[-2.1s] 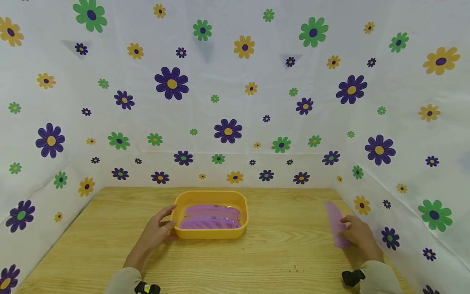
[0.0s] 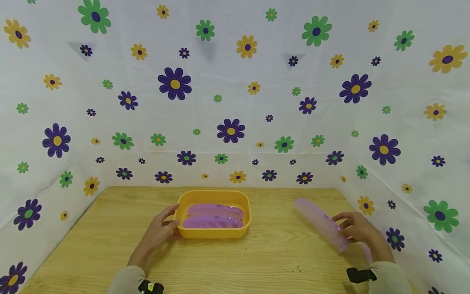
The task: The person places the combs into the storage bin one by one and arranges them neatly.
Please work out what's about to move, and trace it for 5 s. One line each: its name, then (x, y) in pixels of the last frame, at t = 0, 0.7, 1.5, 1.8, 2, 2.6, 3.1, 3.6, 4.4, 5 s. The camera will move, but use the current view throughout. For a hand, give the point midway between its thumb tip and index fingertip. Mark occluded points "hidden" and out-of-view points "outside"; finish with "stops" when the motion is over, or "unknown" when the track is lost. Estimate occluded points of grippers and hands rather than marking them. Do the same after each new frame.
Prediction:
translucent purple comb: (321, 223) (311, 215) (280, 199) (269, 197) (261, 197) (243, 198) (231, 200) (226, 203) (218, 204) (215, 206)
right hand: (334, 223) (322, 214) (292, 198) (281, 196) (274, 195) (257, 196) (245, 196) (240, 197) (232, 197) (230, 198)

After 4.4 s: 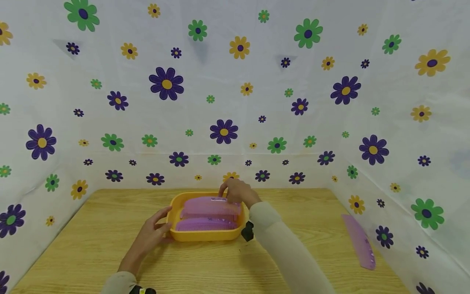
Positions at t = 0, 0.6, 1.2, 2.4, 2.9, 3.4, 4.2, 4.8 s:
right hand: (226, 198) (223, 199) (223, 201) (223, 201) (223, 201) (224, 202) (230, 197) (239, 198)

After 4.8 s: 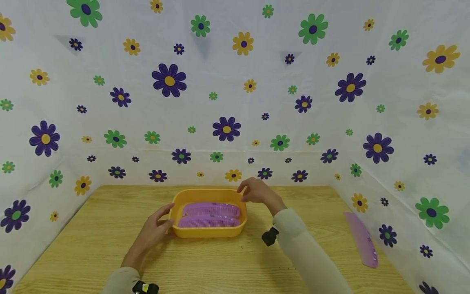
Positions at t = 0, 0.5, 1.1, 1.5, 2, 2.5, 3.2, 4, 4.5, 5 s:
right hand: (241, 195) (249, 197) (261, 200) (272, 204) (292, 207) (314, 211) (336, 220) (352, 229) (355, 232) (356, 235)

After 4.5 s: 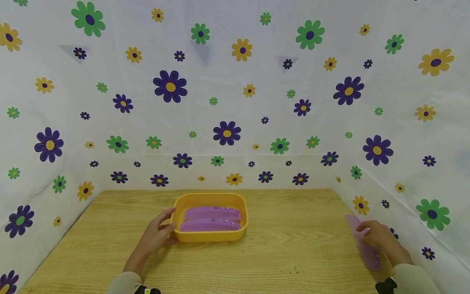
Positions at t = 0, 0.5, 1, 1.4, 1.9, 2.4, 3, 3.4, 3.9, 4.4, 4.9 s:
translucent purple comb: (363, 243) (364, 242) (362, 242) (359, 241) (350, 241) (346, 240) (344, 239) (341, 238) (333, 230) (320, 224) (303, 213)
right hand: (357, 234) (358, 237) (357, 239) (355, 239) (348, 234) (345, 235) (343, 231) (338, 226) (330, 221) (316, 213) (300, 205)

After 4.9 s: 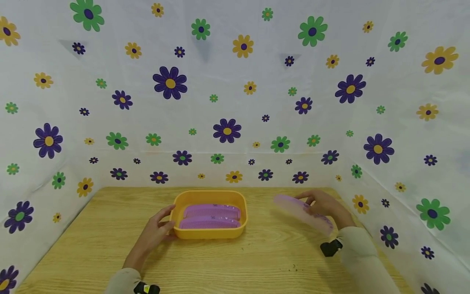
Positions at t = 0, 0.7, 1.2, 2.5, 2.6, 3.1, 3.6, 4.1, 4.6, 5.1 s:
translucent purple comb: (303, 212) (290, 207) (281, 204) (254, 203) (251, 203) (244, 203) (235, 203) (226, 202) (218, 204) (214, 206)
right hand: (300, 204) (286, 199) (277, 197) (251, 196) (249, 196) (241, 196) (233, 195) (225, 194) (218, 195) (214, 196)

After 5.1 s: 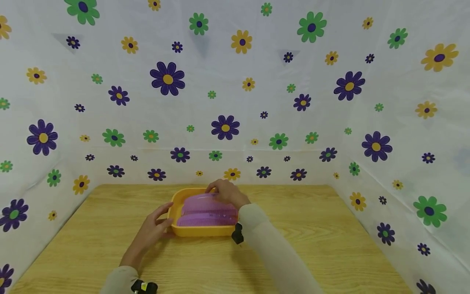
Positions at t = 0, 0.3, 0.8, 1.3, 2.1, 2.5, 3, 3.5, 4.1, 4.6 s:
right hand: (213, 193) (211, 195) (213, 197) (214, 199) (213, 200) (214, 200) (215, 200) (221, 196) (238, 190) (254, 193)

